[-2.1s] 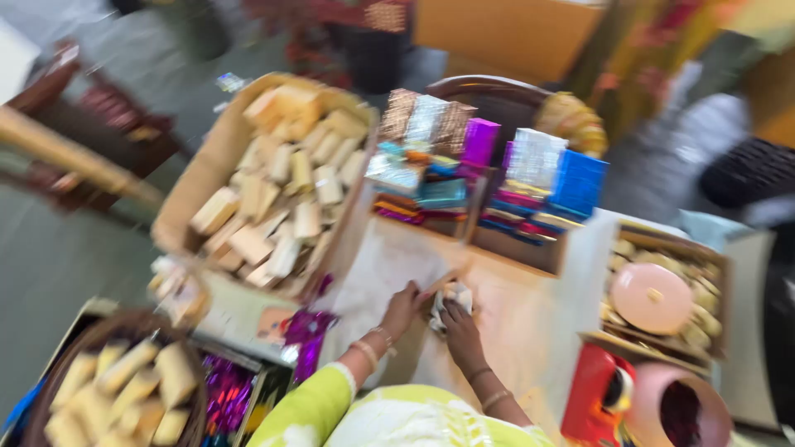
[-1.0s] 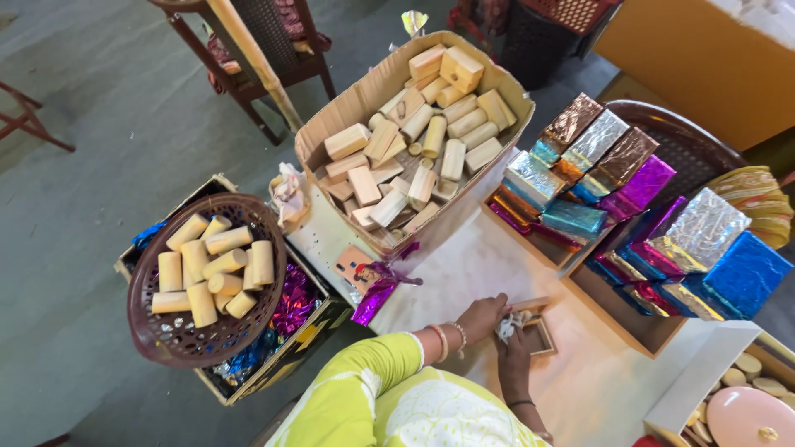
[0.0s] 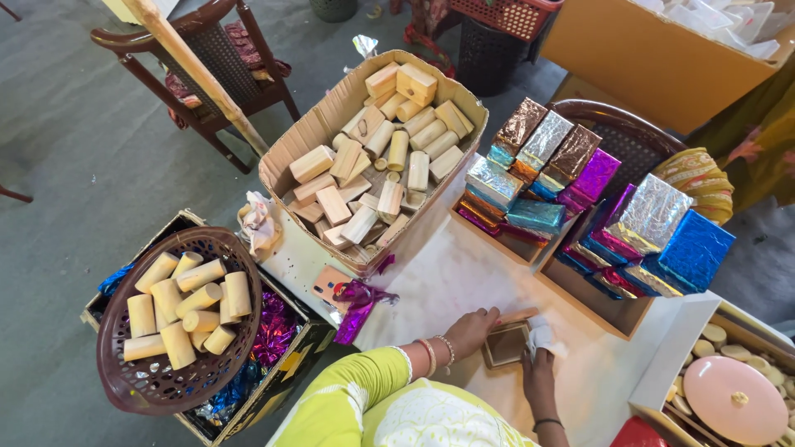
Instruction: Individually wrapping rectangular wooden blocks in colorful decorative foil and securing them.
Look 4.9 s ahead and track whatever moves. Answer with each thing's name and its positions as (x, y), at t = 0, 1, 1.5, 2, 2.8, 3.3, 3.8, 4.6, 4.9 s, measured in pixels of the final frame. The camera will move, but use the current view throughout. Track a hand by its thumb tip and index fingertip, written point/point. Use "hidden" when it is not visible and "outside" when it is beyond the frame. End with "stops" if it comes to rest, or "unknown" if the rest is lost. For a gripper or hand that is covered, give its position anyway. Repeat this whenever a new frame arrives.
small hinged wooden box: (508, 340) (545, 354) (596, 368) (595, 382) stops
white wiping cloth: (539, 335) (609, 410) (652, 433) stops
left hand: (496, 324)/(492, 320) (506, 328)/(535, 322) (518, 340)/(534, 320) (449, 363)/(470, 345) (450, 371)/(472, 349) (450, 368)/(471, 347) (450, 366)/(471, 345) (449, 377)/(476, 356) (442, 372)/(468, 350)
right hand: (527, 354)/(534, 340) (571, 417)/(597, 411) outside outside outside outside outside outside outside

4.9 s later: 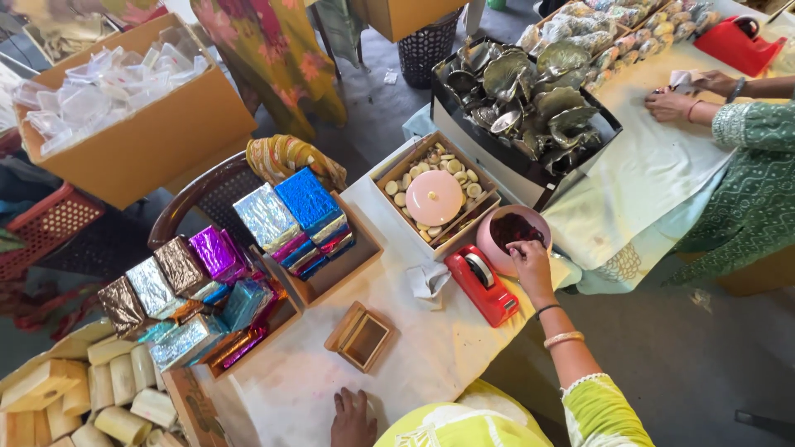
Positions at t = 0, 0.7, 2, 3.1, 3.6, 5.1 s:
yellow and pink floral pouch: hidden hidden hidden (415, 319) (431, 319) (393, 361)
left hand: (375, 423)/(361, 387) (365, 411)/(353, 391) (418, 301)/(414, 296) (407, 314)/(405, 304) (429, 365)/(429, 356) (380, 359)/(375, 372)
right hand: (511, 250)/(510, 245) (456, 230)/(462, 231) (456, 234)/(459, 240) (452, 272)/(454, 258) (435, 293)/(433, 283) (398, 352)/(395, 339)

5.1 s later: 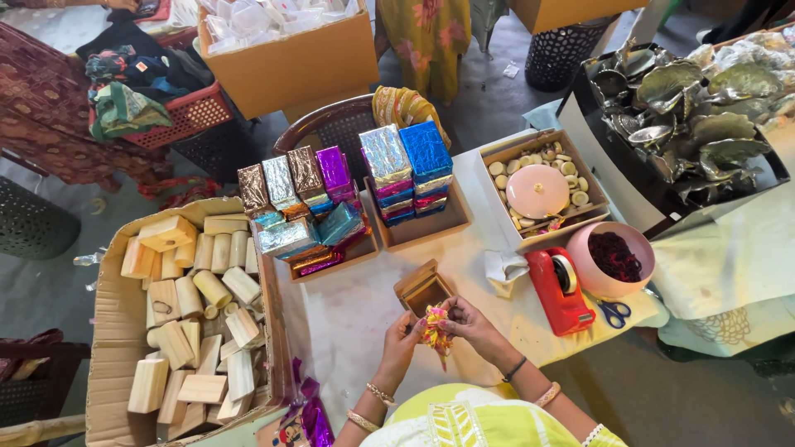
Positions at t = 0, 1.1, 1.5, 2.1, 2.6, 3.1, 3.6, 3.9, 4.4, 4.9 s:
yellow and pink floral pouch: (436, 329) (446, 324) (457, 319) (466, 326) (470, 310) (467, 305) (474, 295) (471, 297) (474, 299) (451, 301)
small dark red trinket: hidden hidden hidden hidden hidden (584, 252) (506, 268) hidden hidden hidden
left hand: (425, 322)/(416, 332) (431, 324)/(439, 316) (443, 317)/(452, 307) (456, 315)/(452, 319) (463, 319)/(466, 307) (469, 316)/(465, 301) (475, 309)/(470, 286) (475, 308)/(471, 286) (461, 315)/(474, 293) (445, 325)/(446, 308)
right hand: (444, 321)/(443, 309) (465, 322)/(455, 316) (467, 321)/(455, 305) (480, 321)/(467, 299) (583, 274)/(591, 260) (596, 255)/(595, 254) (524, 270)/(515, 272) (478, 297)/(473, 296) (486, 305)/(482, 267) (459, 306)/(450, 297)

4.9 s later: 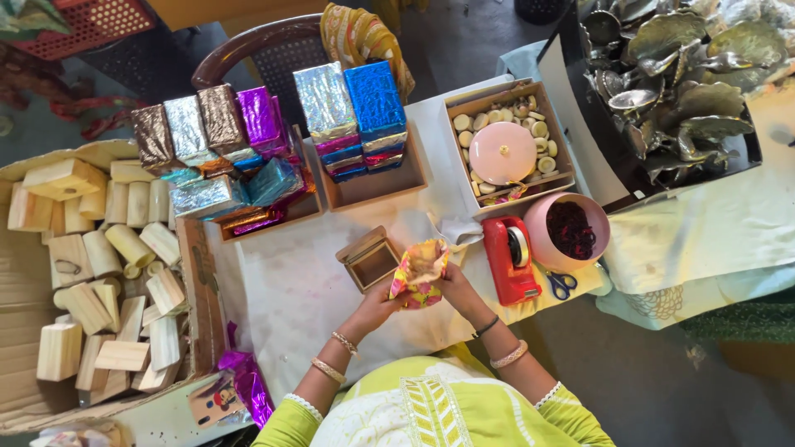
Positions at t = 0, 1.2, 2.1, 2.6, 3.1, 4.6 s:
yellow and pink floral pouch: (420, 273) (379, 266) (378, 264) (379, 264) (376, 267) hidden
left hand: (412, 298)/(414, 280) (370, 285)/(367, 266) (371, 284)/(376, 270) (376, 291)/(387, 274) (371, 296)/(374, 280) (367, 273)/(363, 254)
right hand: (428, 278)/(420, 267) (385, 265)/(379, 254) (390, 264)/(388, 259) (394, 272)/(389, 253) (392, 267)/(383, 260) (379, 283)/(381, 261)

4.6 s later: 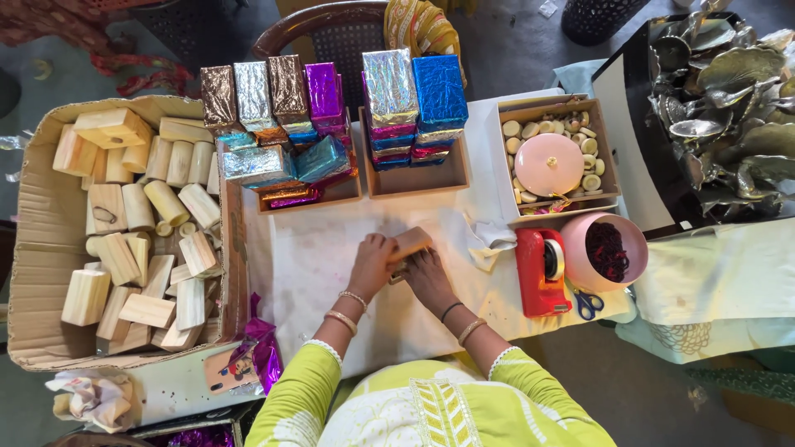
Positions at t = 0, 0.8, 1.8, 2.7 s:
left hand: (396, 262)/(395, 242) (407, 280)/(412, 243) (362, 349)/(354, 322) (299, 427)/(291, 413)
right hand: (403, 274)/(407, 252) (443, 270)/(443, 261) (447, 265)/(447, 255) (464, 255)/(465, 241)

